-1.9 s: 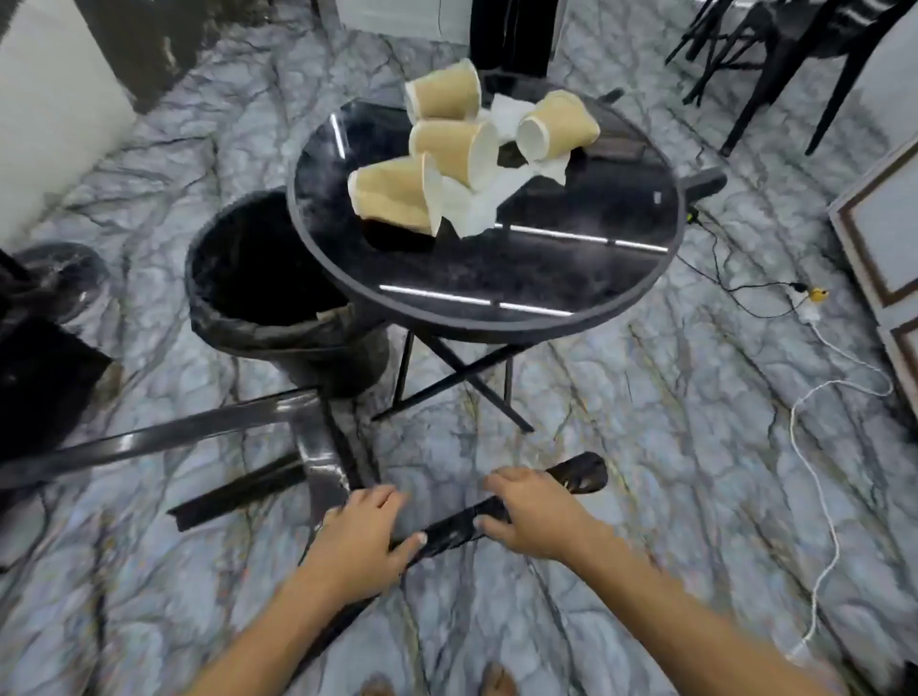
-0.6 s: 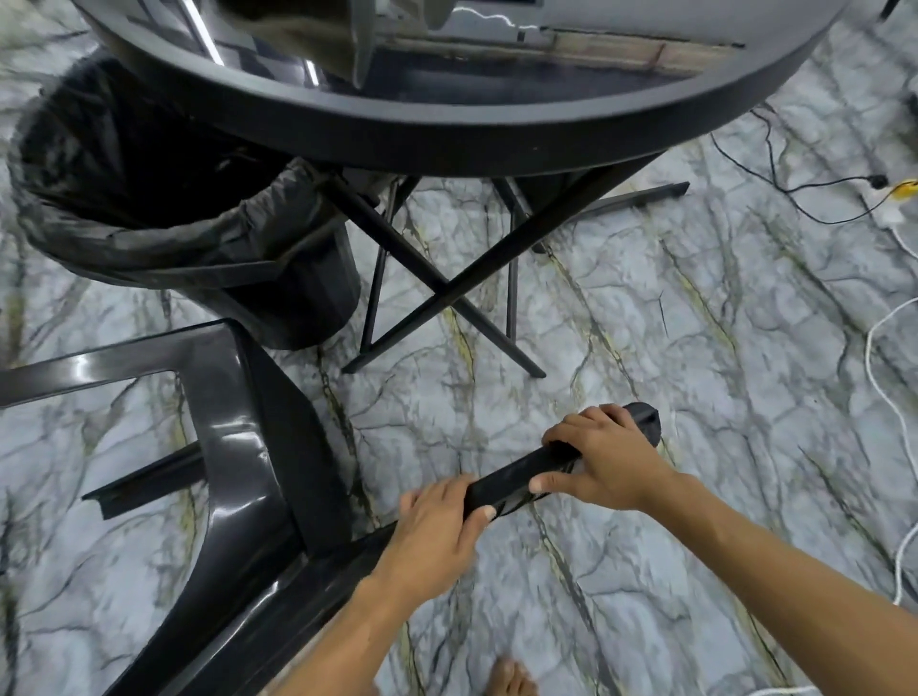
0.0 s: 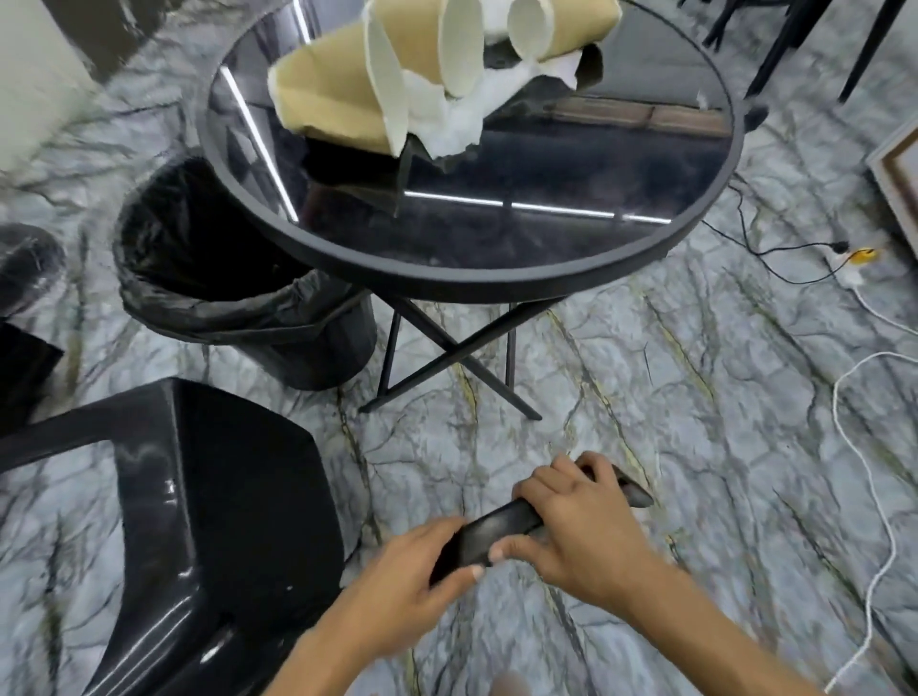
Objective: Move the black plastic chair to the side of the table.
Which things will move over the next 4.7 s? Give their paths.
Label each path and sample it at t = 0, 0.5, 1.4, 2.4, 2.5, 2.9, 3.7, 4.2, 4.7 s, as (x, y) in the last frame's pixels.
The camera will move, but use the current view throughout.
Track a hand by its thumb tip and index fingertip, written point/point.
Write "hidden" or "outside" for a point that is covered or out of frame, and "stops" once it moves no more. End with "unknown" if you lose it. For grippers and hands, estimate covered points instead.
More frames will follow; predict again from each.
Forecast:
black plastic chair: (258, 603) outside hidden hidden hidden hidden hidden hidden hidden
left hand: (486, 563)/(489, 534) outside/(173, 676) unknown
right hand: (488, 549)/(527, 514) (351, 576)/(369, 577) unknown

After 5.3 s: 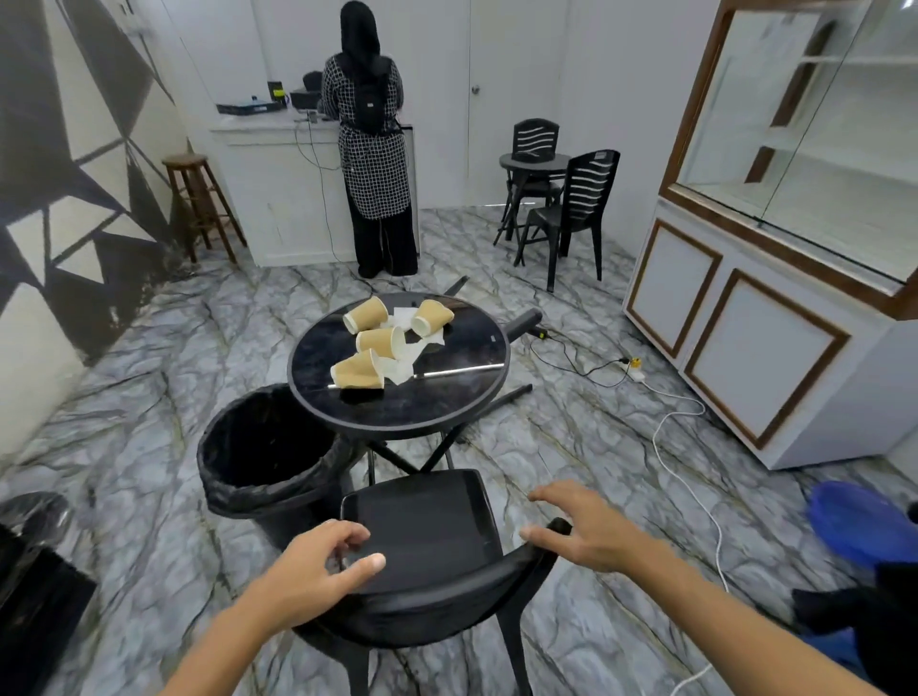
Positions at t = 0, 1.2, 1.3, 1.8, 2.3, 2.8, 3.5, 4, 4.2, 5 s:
left hand: (381, 558)/(373, 539) (644, 304)/(610, 300) (639, 286)/(602, 288) (609, 227)/(576, 243) (601, 202)/(572, 212) (564, 179)/(539, 193) (516, 159)/(492, 174) (497, 155)/(476, 169) (485, 151)/(461, 169) (403, 154)/(384, 172)
right hand: (524, 529)/(526, 494) (667, 305)/(665, 290) (656, 288)/(655, 274) (621, 239)/(621, 236) (608, 208)/(606, 207) (568, 186)/(564, 184) (517, 163)/(510, 161) (496, 157)/(488, 157) (480, 157)/(471, 157) (398, 157)/(385, 159)

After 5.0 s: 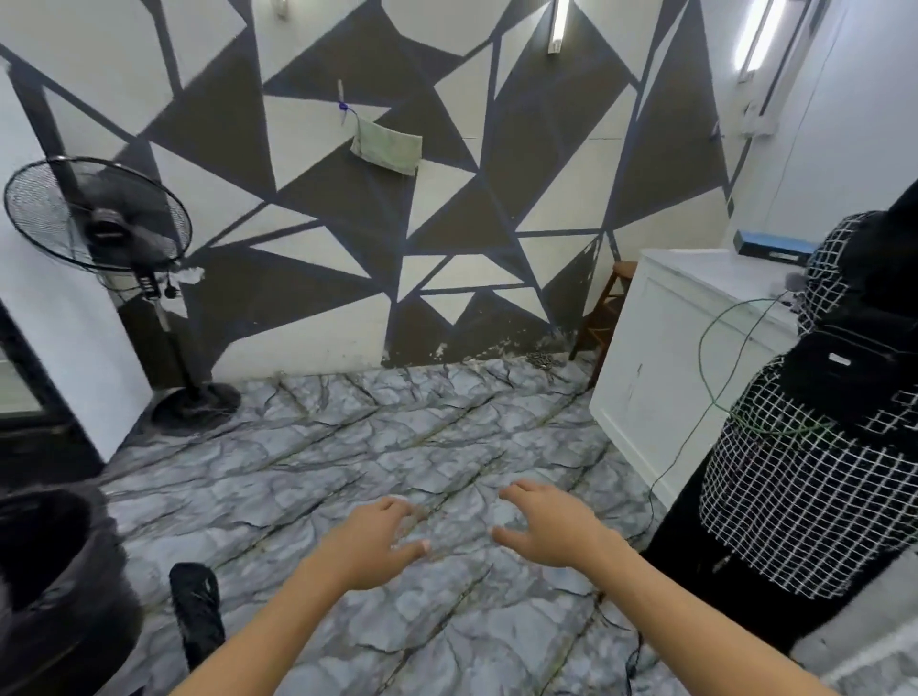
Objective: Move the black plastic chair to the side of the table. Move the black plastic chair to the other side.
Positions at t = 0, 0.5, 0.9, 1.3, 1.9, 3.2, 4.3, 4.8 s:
black plastic chair: (198, 614) (198, 614) (198, 614) (198, 614) (198, 614) outside (104, 685) (74, 645)
left hand: (440, 539)/(414, 509) (421, 463)/(387, 454) (321, 471)/(288, 468) (218, 494)/(186, 523) (206, 642)/(184, 664) (205, 658)/(194, 668) (175, 624)/(159, 620) (151, 614)/(119, 606)
right hand: (488, 523)/(500, 489) (447, 437)/(446, 415) (348, 435)/(344, 417) (240, 470)/(237, 458) (212, 612)/(198, 611) (189, 638)/(184, 639) (161, 596)/(159, 578) (96, 574)/(73, 585)

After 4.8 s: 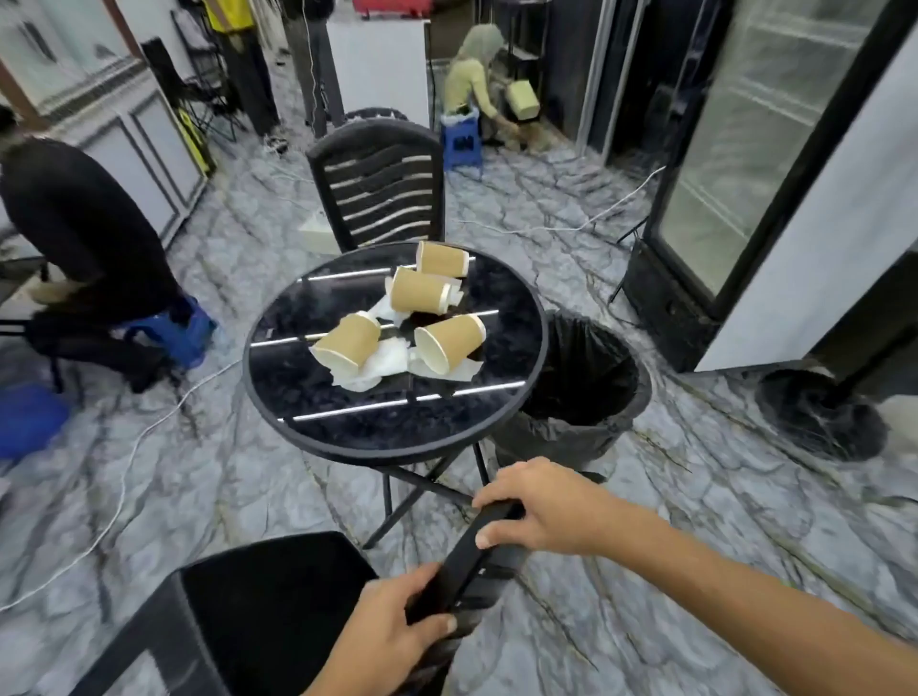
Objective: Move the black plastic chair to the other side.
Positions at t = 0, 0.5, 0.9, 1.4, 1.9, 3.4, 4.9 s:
black plastic chair: (308, 631) outside outside outside outside outside (418, 624)
left hand: (451, 625)/(463, 569) outside/(201, 691) outside outside outside unknown
right hand: (473, 537)/(474, 505) (355, 571)/(371, 558) outside/(229, 662) outside/(202, 626) outside outside outside

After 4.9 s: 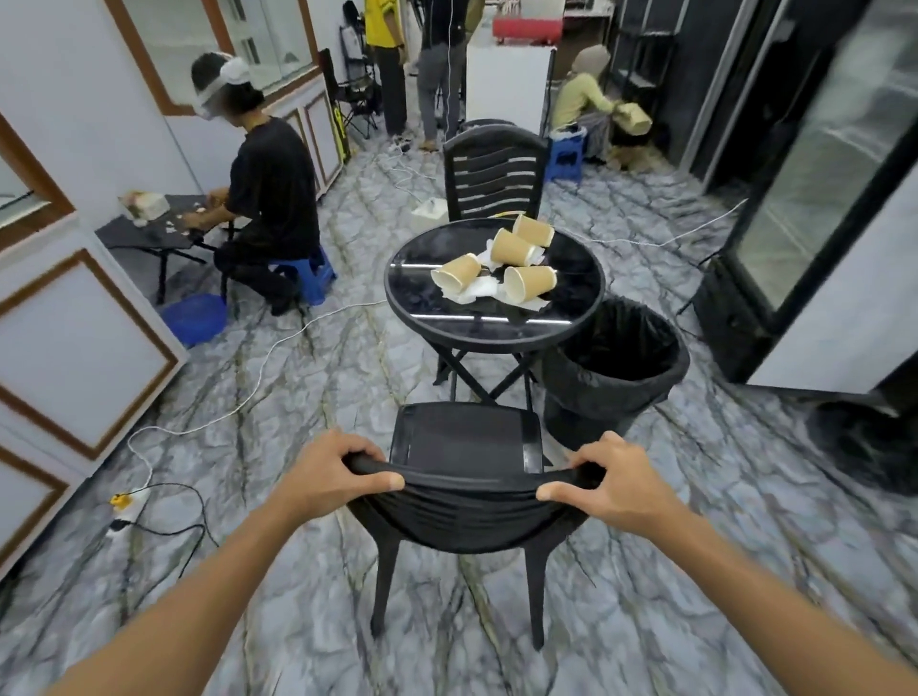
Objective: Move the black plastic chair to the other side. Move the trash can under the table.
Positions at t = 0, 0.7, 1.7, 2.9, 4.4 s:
black plastic chair: (468, 474) (476, 475) (553, 332) stops
left hand: (401, 475)/(384, 469) (392, 470)/(375, 467) (493, 454)/(481, 441) (806, 260)/(741, 261) (633, 198)/(593, 211)
right hand: (544, 491)/(580, 486) (533, 481)/(576, 479) (604, 465)/(618, 464) (821, 281)/(812, 263) (636, 194)/(618, 187)

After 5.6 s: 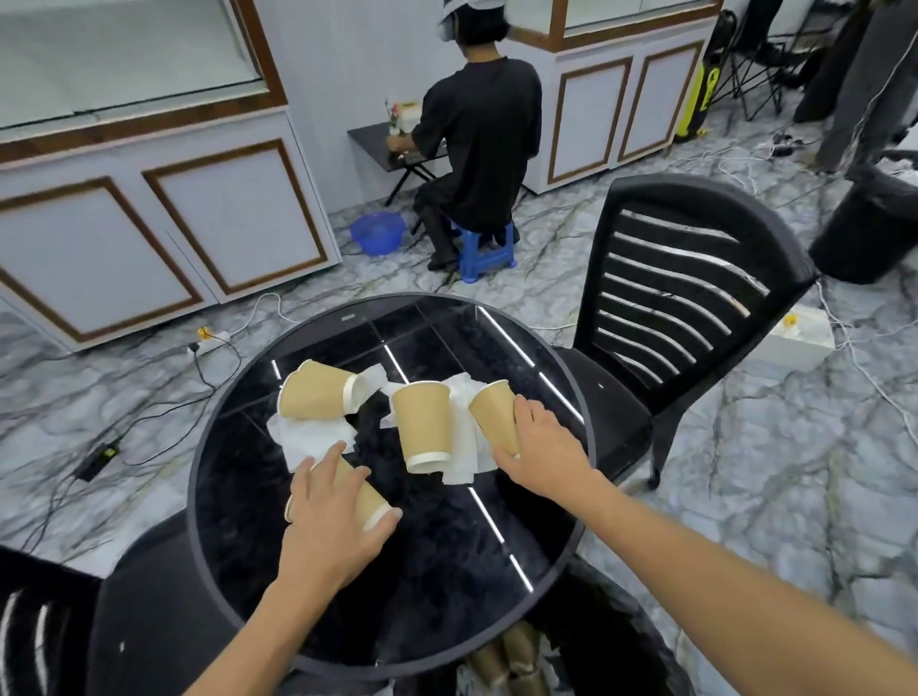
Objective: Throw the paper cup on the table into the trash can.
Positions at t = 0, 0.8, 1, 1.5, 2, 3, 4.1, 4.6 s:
brown paper cup: (496, 416) (577, 492) (633, 549) (670, 692) hidden hidden hidden hidden
brown paper cup: (422, 423) (422, 423) (422, 423) (422, 423) (422, 423) (422, 423) (414, 410) (417, 405)
brown paper cup: (353, 494) (481, 557) (555, 610) outside outside hidden hidden hidden
brown paper cup: (318, 392) (318, 392) (318, 392) (318, 392) (318, 392) (318, 392) (326, 387) (335, 382)
left hand: (399, 512)/(371, 471) (528, 594)/(499, 517) (607, 658)/(574, 566) outside outside outside (355, 427)/(336, 378) (354, 411)/(351, 377)
right hand: (495, 448)/(520, 398) (573, 534)/(597, 482) (627, 592)/(650, 543) outside/(690, 677) outside/(605, 677) (573, 647)/(598, 579) (388, 447)/(432, 408) (395, 437)/(441, 386)

